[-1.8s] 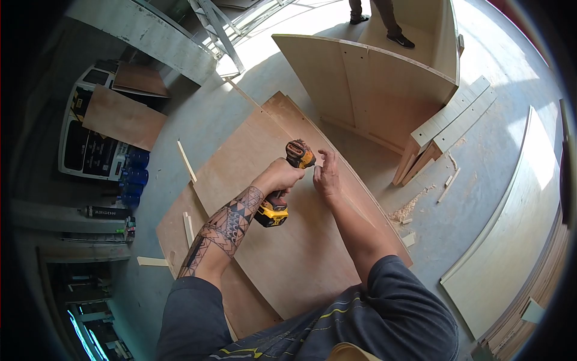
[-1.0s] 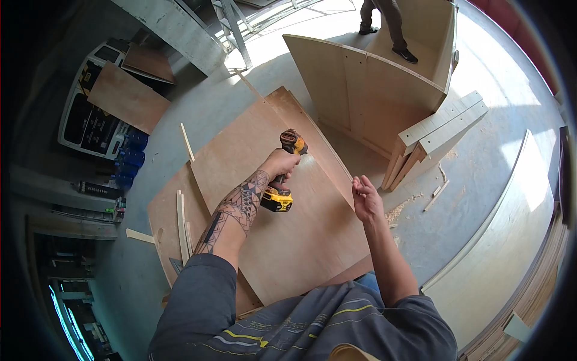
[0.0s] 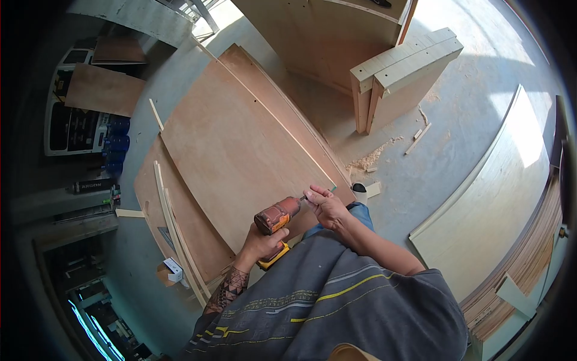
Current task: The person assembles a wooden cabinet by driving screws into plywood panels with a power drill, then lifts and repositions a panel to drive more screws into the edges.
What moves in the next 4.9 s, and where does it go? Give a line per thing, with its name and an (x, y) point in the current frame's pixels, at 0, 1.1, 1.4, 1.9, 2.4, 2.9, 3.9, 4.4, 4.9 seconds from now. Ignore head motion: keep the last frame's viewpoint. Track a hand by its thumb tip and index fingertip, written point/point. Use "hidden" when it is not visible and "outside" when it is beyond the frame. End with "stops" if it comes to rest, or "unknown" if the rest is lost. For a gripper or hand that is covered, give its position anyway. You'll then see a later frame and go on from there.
yellow and red cordless drill: (276, 227) (293, 209) (294, 206) (295, 204) (296, 205) (288, 215) (210, 266) (167, 216) (151, 152)
left hand: (284, 232)/(282, 221) (307, 209)/(299, 206) (308, 206)/(300, 204) (308, 200)/(300, 200) (311, 201)/(306, 205) (300, 208)/(298, 209) (199, 265)/(203, 264) (158, 216)/(161, 218) (143, 151)/(145, 158)
right hand: (310, 191)/(311, 186) (317, 180)/(313, 183) (318, 179)/(314, 181) (320, 194)/(317, 194) (331, 191)/(337, 183) (340, 184)/(341, 176) (173, 144)/(175, 141) (160, 137)/(162, 135) (163, 136)/(163, 134)

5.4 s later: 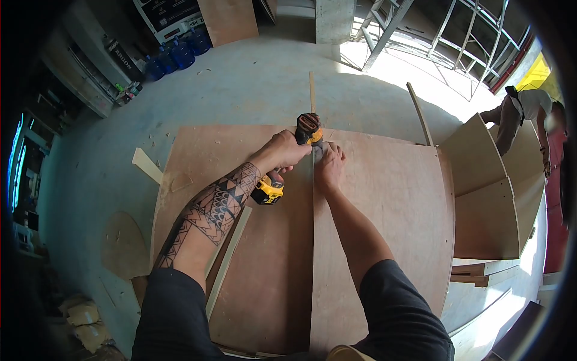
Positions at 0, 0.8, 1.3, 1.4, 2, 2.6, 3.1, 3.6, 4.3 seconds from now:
yellow and red cordless drill: (294, 152) (299, 146) (300, 150) (300, 150) (245, 299) (250, 287) stops
left hand: (309, 151)/(296, 159) (309, 148)/(299, 152) (312, 151)/(301, 158) (313, 151)/(301, 158) (257, 293)/(251, 286) (259, 299)/(249, 289) (154, 282)/(154, 279) (156, 282)/(156, 280) (151, 273)/(150, 275)
right hand: (325, 151)/(321, 148) (307, 158)/(326, 135) (307, 157)/(325, 134) (307, 156)/(325, 134) (309, 153)/(314, 150) (307, 308)/(313, 286) (307, 311)/(312, 287) (356, 317)/(362, 305) (331, 344)/(338, 333)

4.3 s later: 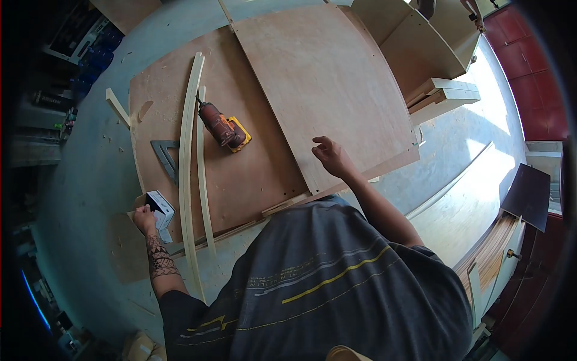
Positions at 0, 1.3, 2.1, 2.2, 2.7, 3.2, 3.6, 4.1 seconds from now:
yellow and red cordless drill: (223, 128) (241, 182) (263, 175) (266, 182) (293, 200) (296, 208) (302, 208) (306, 202)
left hand: (147, 203)/(147, 208) (248, 173)/(241, 166) (276, 171)/(271, 165) (279, 178)/(275, 175) (304, 208)/(294, 195) (307, 214)/(298, 205) (311, 211)/(303, 205) (316, 205)/(307, 204)
right hand: (314, 148)/(316, 140) (332, 158)/(331, 155) (324, 164)/(319, 167) (320, 164)/(315, 166) (314, 172)/(310, 176) (313, 182)/(309, 186) stops

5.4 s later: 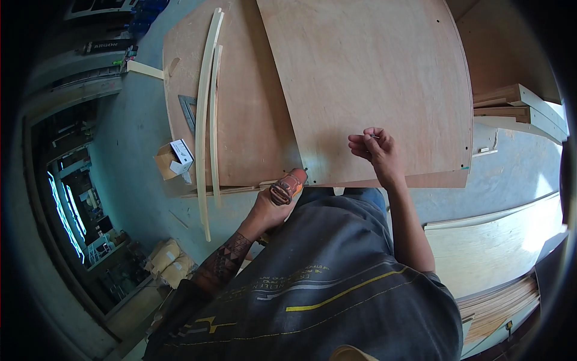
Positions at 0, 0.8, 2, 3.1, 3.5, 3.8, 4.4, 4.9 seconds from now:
yellow and red cordless drill: (285, 191) (291, 181) (199, 117) (226, 53) (228, 50) (230, 49) (235, 53) (218, 100)
left hand: (290, 200)/(286, 192) (295, 200)/(293, 195) (205, 115)/(206, 115) (237, 51)/(230, 57) (234, 49)/(228, 57) (234, 49)/(230, 56) (241, 52)/(236, 59) (225, 99)/(225, 102)
right hand: (366, 133)/(364, 132) (331, 101)/(330, 93) (273, 35)/(273, 33) (272, 43)/(270, 38) (276, 48)/(273, 34) (279, 49)/(272, 31) (280, 46)/(272, 31) (282, 41)/(273, 33)

